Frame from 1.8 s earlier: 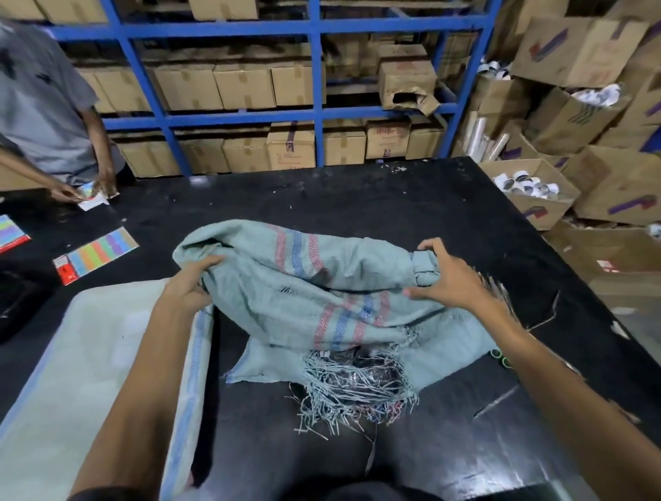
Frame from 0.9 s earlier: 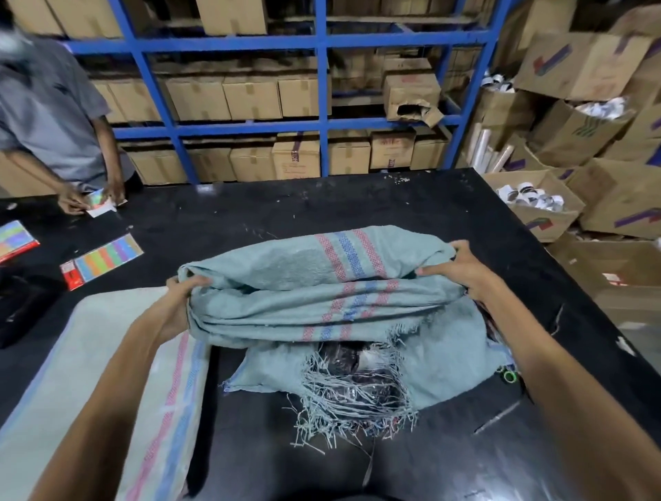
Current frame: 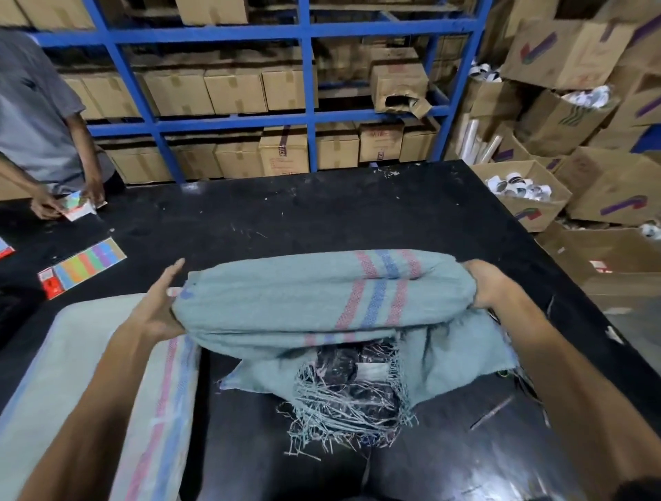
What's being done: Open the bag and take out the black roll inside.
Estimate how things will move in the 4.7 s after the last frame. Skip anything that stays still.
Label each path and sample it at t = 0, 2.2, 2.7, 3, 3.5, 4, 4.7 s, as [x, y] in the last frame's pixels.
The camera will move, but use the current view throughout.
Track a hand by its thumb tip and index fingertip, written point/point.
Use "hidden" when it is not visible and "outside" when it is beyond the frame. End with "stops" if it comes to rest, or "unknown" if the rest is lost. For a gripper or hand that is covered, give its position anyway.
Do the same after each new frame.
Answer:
blue-green striped woven sack: [341, 315] [343, 292] [351, 310] [354, 308] [343, 317] [345, 323] [341, 351]
right hand: [445, 275]/[444, 279] [410, 236]/[419, 240] [438, 253]/[433, 258] [415, 253]/[426, 248] [423, 264]/[424, 269] [392, 304]/[384, 304] [404, 366]/[399, 362]

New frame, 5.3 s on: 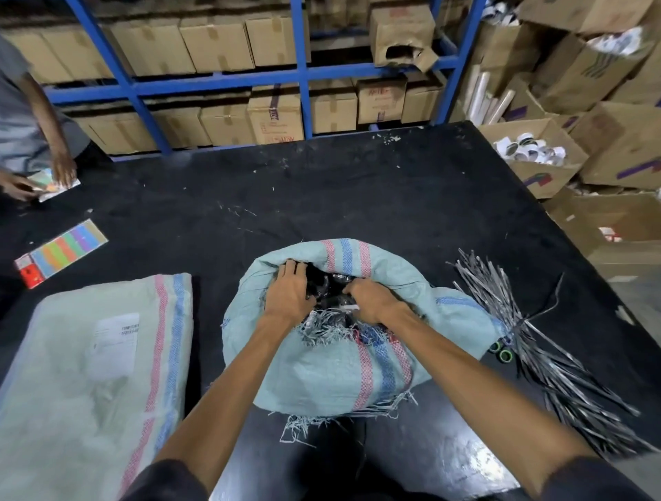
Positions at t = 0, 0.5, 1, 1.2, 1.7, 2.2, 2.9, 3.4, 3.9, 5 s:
blue-green striped woven sack: [336, 336] [336, 336] [336, 336] [336, 336] [336, 336] [336, 336] [336, 336] [340, 313] [341, 311] [347, 305]
black wrapped roll with white label: [308, 286] [309, 263] [304, 260] [288, 263] [189, 401] [194, 424] [184, 417] stops
black wrapped roll with white label: [341, 296] [345, 282] [351, 281] [357, 284] [257, 410] [243, 418] [249, 413] stops
left hand: [313, 299]/[303, 271] [317, 278]/[299, 243] [309, 269]/[291, 241] [296, 259]/[284, 228] [187, 417]/[174, 375] [210, 450]/[175, 413] [268, 306]/[267, 284] [340, 299]/[348, 282] [335, 295]/[350, 279] [225, 443]/[196, 377]
right hand: [356, 313]/[346, 293] [351, 307]/[341, 280] [346, 301]/[346, 264] [366, 299]/[346, 277] [276, 430]/[243, 394] [232, 462]/[241, 396] [332, 296]/[319, 289] [388, 300]/[377, 289] [393, 295]/[390, 274] [270, 440]/[265, 364]

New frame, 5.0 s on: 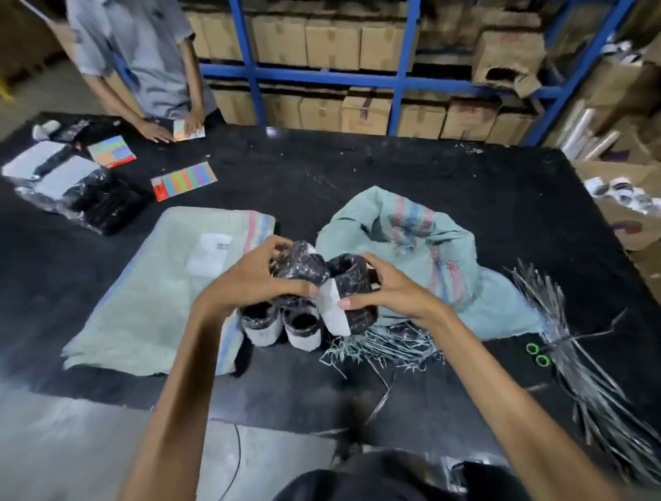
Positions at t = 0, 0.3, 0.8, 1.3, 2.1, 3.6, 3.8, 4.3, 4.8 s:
blue-green striped woven sack: [408, 269] [408, 269] [408, 269] [408, 269] [389, 271] [381, 286] [381, 277] [392, 268] [392, 268]
black wrapped roll: [296, 272] [268, 381] [265, 376] [262, 384] hidden hidden hidden hidden [257, 375]
black wrapped roll with white label: [348, 294] [306, 398] [301, 375] stops
black wrapped roll with white label: hidden hidden hidden hidden hidden hidden [367, 258] [373, 217] [361, 200]
black wrapped roll with white label: hidden hidden hidden hidden hidden [408, 288] [417, 275] [432, 242] [440, 215]
left hand: [317, 290]/[301, 251] [273, 416]/[255, 367] [277, 399]/[248, 354] [281, 364]/[267, 350] [386, 248]/[368, 263] [375, 265]/[359, 252] [380, 265]/[364, 249] [391, 228]/[372, 200] [388, 205]/[358, 167]
right hand: [342, 306]/[343, 266] [297, 430]/[309, 374] [293, 402]/[315, 356] [370, 326]/[371, 315] [422, 276]/[417, 278] [411, 305]/[416, 281] [410, 293]/[430, 267] [420, 255]/[425, 238] [424, 216]/[453, 196]

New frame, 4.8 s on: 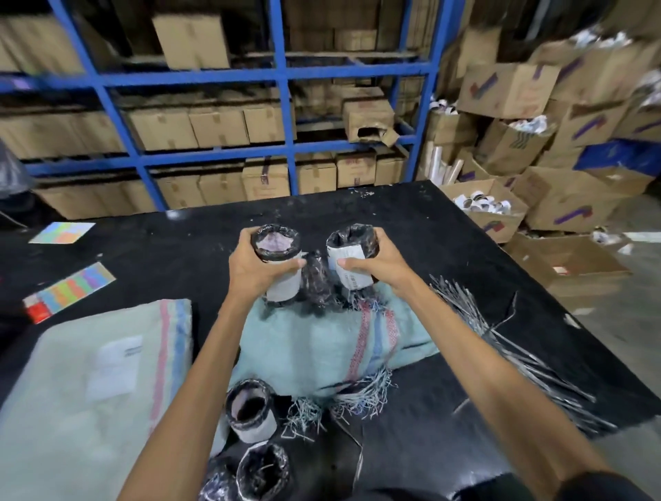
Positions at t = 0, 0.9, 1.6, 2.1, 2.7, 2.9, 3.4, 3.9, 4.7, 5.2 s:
blue-green striped woven sack: [325, 336] [325, 336] [325, 336] [325, 336] [325, 336] [325, 336] [329, 313] [322, 317] stops
black wrapped roll with white label: [279, 262] [314, 471] [306, 419] [302, 386] [302, 413] [297, 411] stops
black wrapped roll with white label: [353, 257] [372, 470] [350, 419] [341, 385] [341, 403] stops
black wrapped roll with white label: hidden hidden hidden hidden hidden hidden hidden [272, 309] [266, 312] [286, 293]
black wrapped roll: hidden hidden hidden hidden hidden hidden [330, 313] [329, 322] [330, 322] [324, 300]
left hand: [305, 262]/[268, 233] [338, 481]/[292, 429] [328, 433]/[291, 392] [325, 396]/[287, 363] [322, 403]/[297, 370] [326, 316]/[321, 310] [296, 312]/[291, 310] [291, 304]/[265, 293] [295, 299]/[258, 302] [306, 291]/[278, 279]
right hand: [340, 263]/[359, 238] [369, 494]/[369, 428] [350, 449]/[353, 397] [333, 408]/[345, 366] [361, 382]/[354, 360] [371, 290]/[356, 284] [341, 306]/[323, 294] [349, 314]/[326, 295] [344, 313]/[324, 295] [318, 294]/[322, 281]

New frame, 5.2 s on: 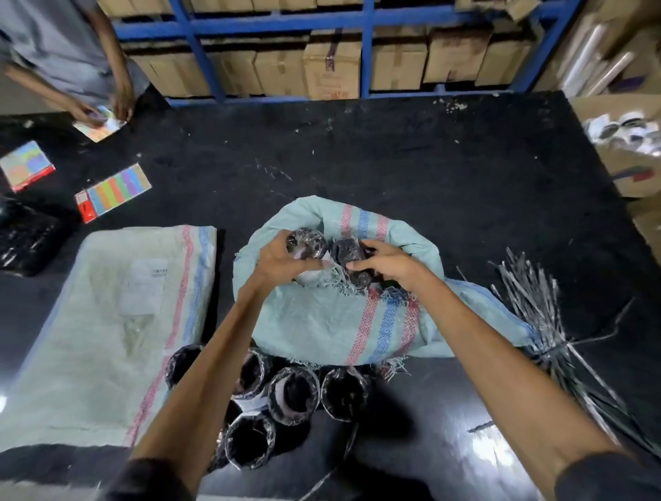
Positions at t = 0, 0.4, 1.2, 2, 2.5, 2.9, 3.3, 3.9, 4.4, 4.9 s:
black wrapped roll with white label: [307, 254] [302, 243] [298, 498] [299, 451] [290, 449] stops
black wrapped roll: [356, 262] [368, 254] [364, 462] [350, 436] stops
black wrapped roll with white label: hidden hidden hidden hidden hidden hidden hidden hidden [393, 259] [386, 272]
left hand: [326, 265]/[299, 238] [324, 249]/[287, 222] outside/[275, 454] outside/[283, 433] [320, 379]/[313, 351] [348, 267]/[351, 264] [324, 291]/[312, 286] [318, 327]/[332, 299] [337, 297]/[315, 255] [335, 284]/[338, 263]
right hand: [343, 267]/[357, 243] [342, 252]/[352, 226] outside/[366, 449] [351, 486]/[356, 433] [388, 348]/[380, 338] [391, 277]/[374, 268] [396, 298]/[393, 292] [398, 320]/[386, 294] [391, 286]/[402, 243] [410, 297]/[389, 250]

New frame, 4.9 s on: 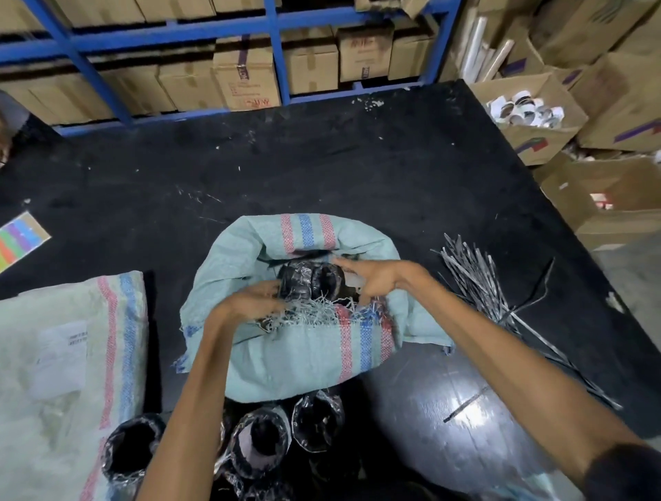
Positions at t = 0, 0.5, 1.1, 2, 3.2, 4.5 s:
blue-green striped woven sack: [299, 315] [299, 315] [299, 315] [299, 315] [299, 315] [310, 296]
black wrapped roll: [296, 284] [297, 282] [279, 255] [321, 333] [370, 384] [389, 396]
black wrapped roll with white label: [336, 284] [331, 282] [336, 240] [420, 343] [396, 465] [398, 458]
left hand: [285, 309]/[285, 285] [316, 295]/[290, 282] [307, 272]/[274, 239] [360, 370]/[309, 311] [381, 441]/[359, 383] [276, 317]/[276, 314]
right hand: [365, 306]/[335, 260] [354, 296]/[333, 269] [329, 272]/[331, 229] [436, 378]/[413, 298] outside/[407, 444] [321, 294]/[328, 277]

